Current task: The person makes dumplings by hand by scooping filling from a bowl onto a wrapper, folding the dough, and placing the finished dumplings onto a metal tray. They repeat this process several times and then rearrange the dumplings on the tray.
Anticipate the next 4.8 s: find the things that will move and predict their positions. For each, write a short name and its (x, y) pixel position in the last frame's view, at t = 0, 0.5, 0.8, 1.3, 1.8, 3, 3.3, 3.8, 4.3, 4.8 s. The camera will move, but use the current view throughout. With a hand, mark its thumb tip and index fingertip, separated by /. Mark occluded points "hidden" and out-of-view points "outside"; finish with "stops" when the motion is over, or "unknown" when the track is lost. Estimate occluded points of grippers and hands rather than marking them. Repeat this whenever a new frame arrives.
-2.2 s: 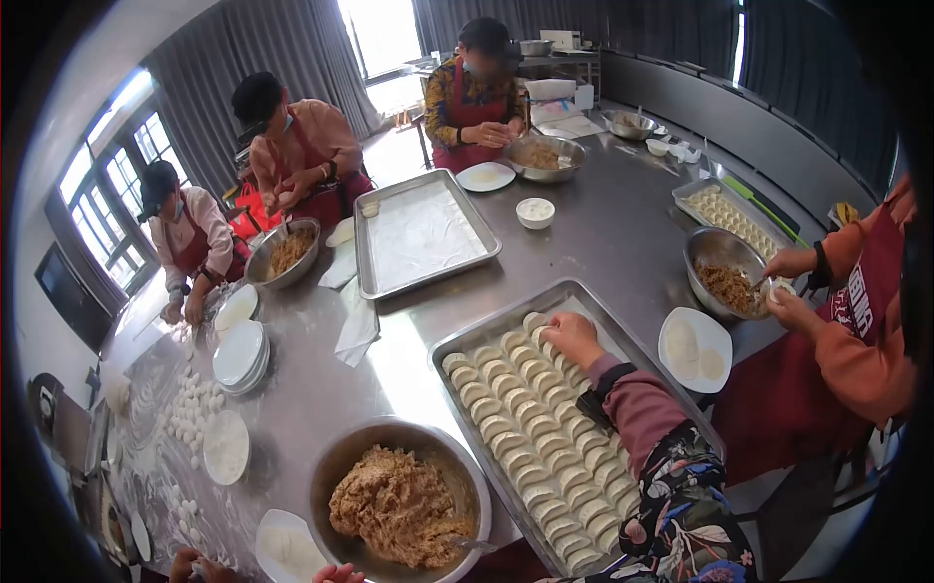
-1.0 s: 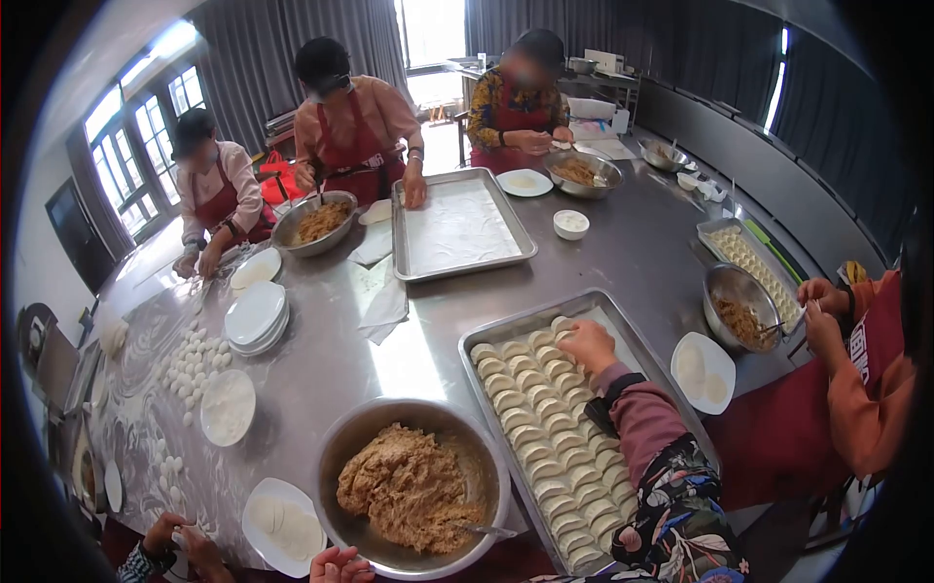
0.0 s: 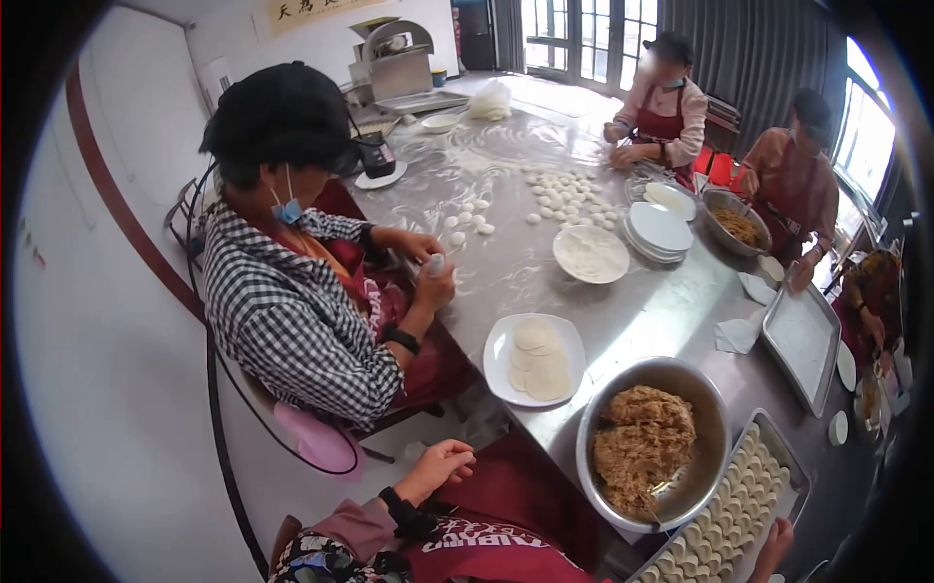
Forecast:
round dumpling wrapper: hidden hidden hidden hidden hidden (546, 337) (546, 337) (550, 348) (541, 356) (564, 377)
flat metal filling spatula: (652, 517) (652, 517) (652, 517) (652, 517) (652, 517) (652, 517) (652, 517) (659, 521) (650, 513) (673, 502)
left hand: (466, 453)/(469, 450) (385, 525)/(394, 523) (409, 526)/(411, 521) (439, 489)/(441, 485) (423, 495)/(426, 493) (527, 320)/(528, 312) (544, 342)/(548, 330) (537, 344)/(546, 328) (536, 349)/(540, 340) (557, 368)/(564, 361)
right hand: (775, 526)/(777, 521) outside outside (633, 550)/(627, 552) outside outside outside (674, 538)/(685, 526) (669, 528)/(682, 516) (698, 506)/(697, 503)

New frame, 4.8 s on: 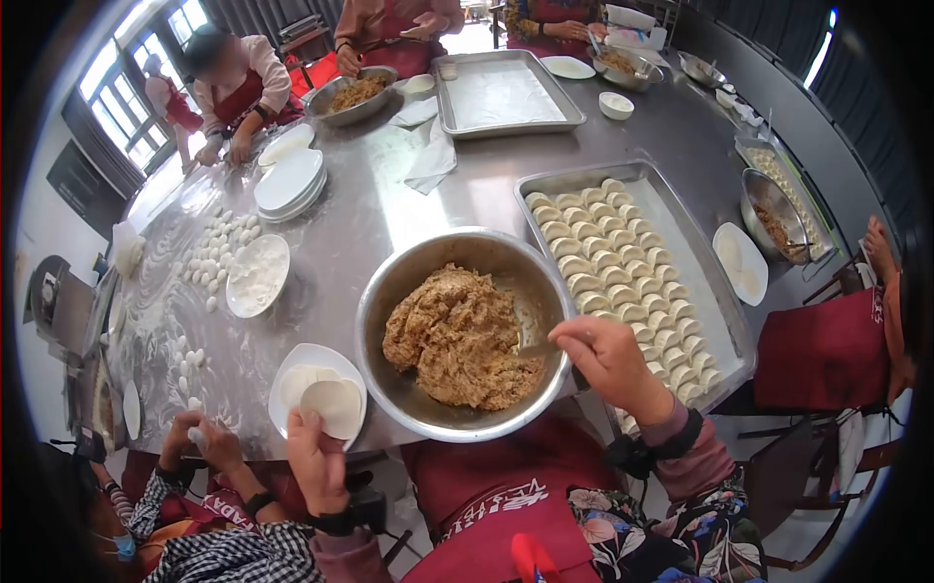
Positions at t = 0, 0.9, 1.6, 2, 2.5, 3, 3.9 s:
round dumpling wrapper: (330, 407) (388, 435) (450, 390) (432, 397) (433, 408) (422, 414) (441, 406)
flat metal filling spatula: (543, 348) (531, 359) (503, 389) (482, 409) (510, 396) (534, 348) (486, 403)
left hand: (315, 412)/(314, 398) (380, 439)/(380, 412) (389, 396)/(441, 363) (370, 404)/(429, 368) (371, 420)/(427, 384) (363, 429)/(406, 392) (383, 412)/(425, 380)
right hand: (557, 346)/(553, 344) (549, 355)/(541, 353) (552, 427)/(536, 413) (535, 468)/(511, 459) (566, 384)/(547, 381) (557, 357)/(552, 349) (547, 430)/(529, 419)

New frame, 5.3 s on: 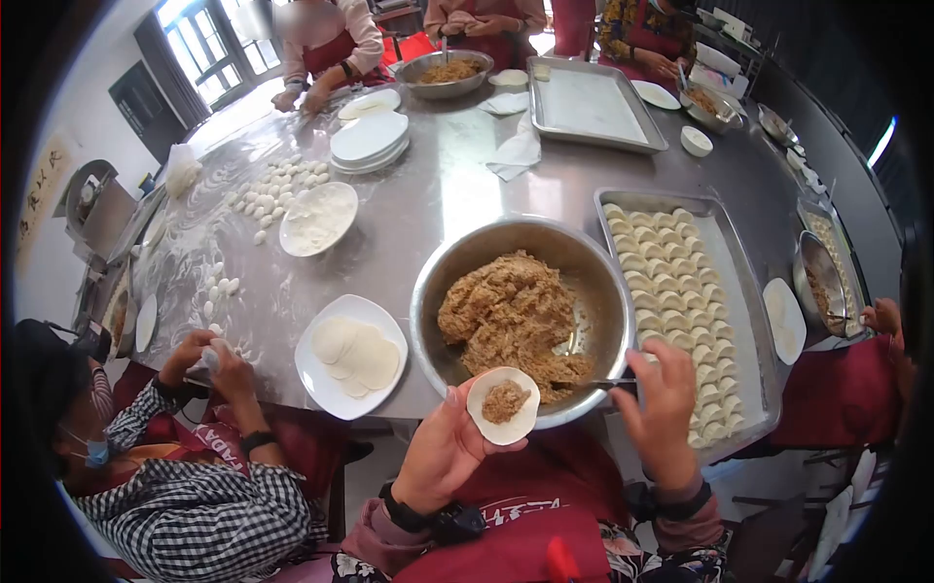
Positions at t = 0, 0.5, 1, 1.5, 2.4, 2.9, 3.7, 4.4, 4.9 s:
left hand: (450, 385)/(504, 375) (523, 433)/(529, 390) (514, 431)/(513, 386) (514, 426)/(502, 383) (513, 429)/(510, 393) (511, 428)/(513, 398) (511, 429)/(515, 397) (507, 430)/(503, 388) (508, 419)/(506, 380)
right hand: (612, 397)/(619, 369) (538, 420)/(546, 412) (568, 399)/(574, 377) (526, 415)/(538, 398) (530, 409)/(536, 397) (526, 419)/(532, 408) (521, 414)/(527, 406) stops

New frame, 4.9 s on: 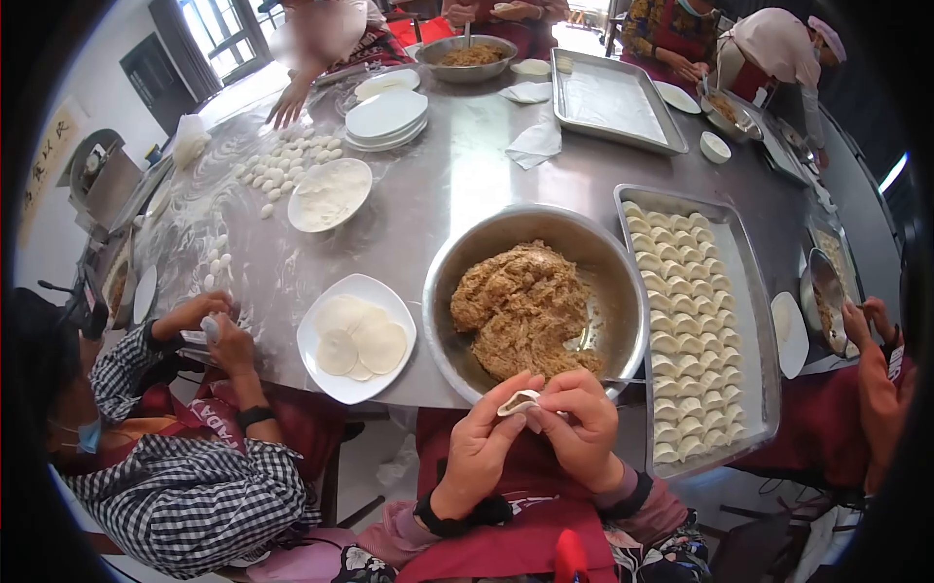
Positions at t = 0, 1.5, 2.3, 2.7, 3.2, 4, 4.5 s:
round dumpling wrapper: (521, 404) (522, 409) (532, 413) (526, 416) (523, 431) (528, 427) (555, 417)
left hand: (522, 414)/(522, 373) (512, 414)/(515, 376) (527, 422)/(525, 377) (523, 425)/(532, 384) (529, 436)/(524, 387) (540, 435)/(536, 403) (547, 429)/(553, 389)
right hand: (531, 413)/(540, 402) (528, 412)/(535, 403) (533, 413)/(538, 401) (530, 420)/(534, 412) (521, 440)/(506, 415) (536, 429)/(530, 410) (555, 421)/(552, 394)

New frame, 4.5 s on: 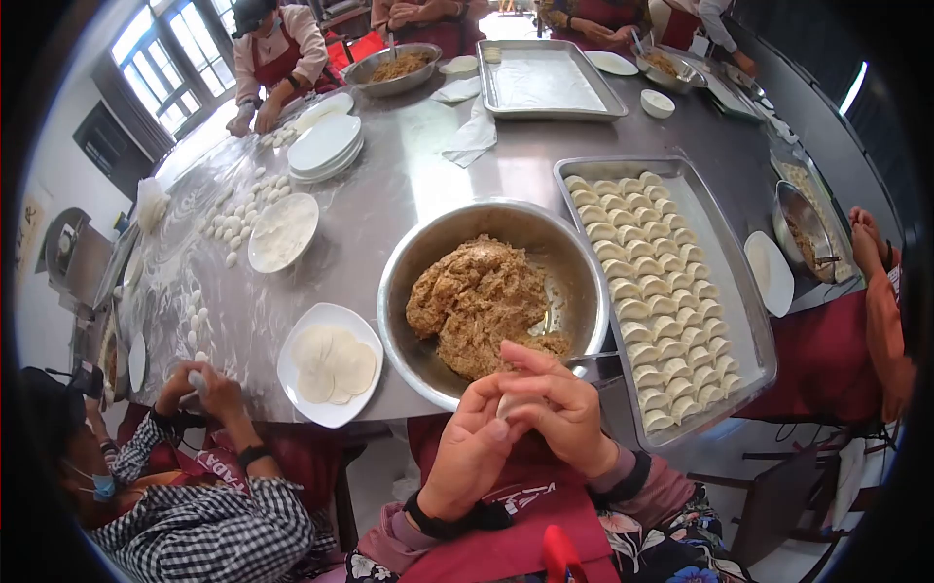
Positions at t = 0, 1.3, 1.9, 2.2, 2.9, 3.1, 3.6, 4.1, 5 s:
round dumpling wrapper: (512, 407) (523, 409) (524, 418) (523, 415) (527, 420) (528, 421) (531, 424) (544, 413) (550, 407)
left hand: (503, 421)/(506, 379) (463, 385)/(539, 367) (497, 390)/(558, 381) (503, 389)/(551, 382) (510, 392)/(548, 392) (517, 396)/(559, 399) (511, 390)/(560, 385) (493, 377)/(553, 368) (501, 381)/(559, 366)
right hand: (515, 411)/(505, 384) (534, 401)/(526, 380) (530, 426)/(516, 405) (532, 433)/(514, 413) (522, 441)/(517, 426) (528, 435)/(524, 424) (538, 425)/(534, 411) (552, 406)/(541, 392) (559, 399)/(559, 388)

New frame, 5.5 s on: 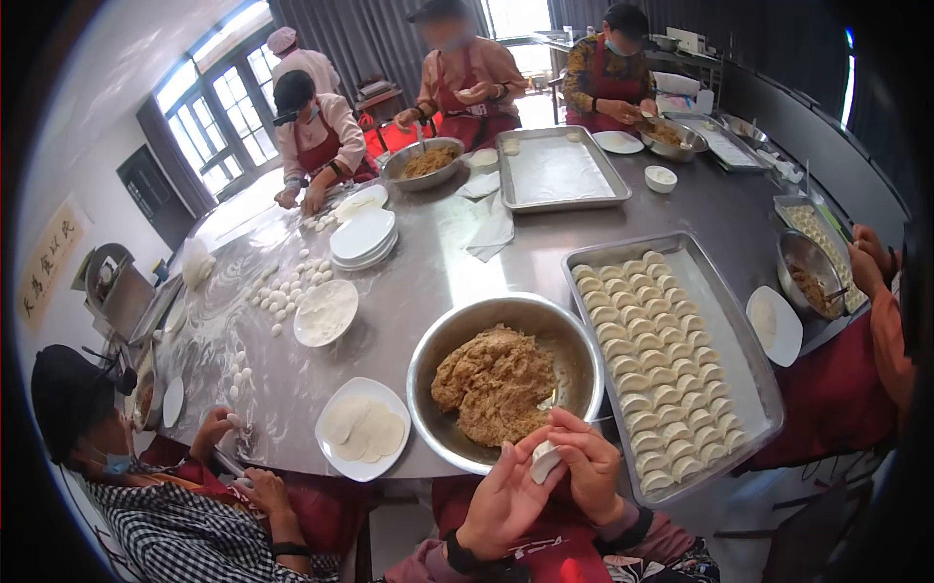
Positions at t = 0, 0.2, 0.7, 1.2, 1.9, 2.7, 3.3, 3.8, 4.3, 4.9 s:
left hand: (502, 441)/(549, 430) (503, 439)/(549, 426) (493, 440)/(543, 425) (503, 435)/(553, 423) (514, 440)/(563, 438) (541, 449)/(579, 454) (536, 451)/(571, 451) (521, 443)/(564, 442) (505, 435)/(550, 425) (546, 455)/(556, 426)
right hand: (557, 448)/(552, 435) (563, 445)/(561, 431) (562, 448)/(566, 438) (555, 452)/(556, 433) (552, 470)/(547, 461) (550, 494)/(543, 482) (545, 494)/(542, 487) (554, 480)/(544, 450) (541, 470)/(540, 441) (554, 461)/(553, 427)

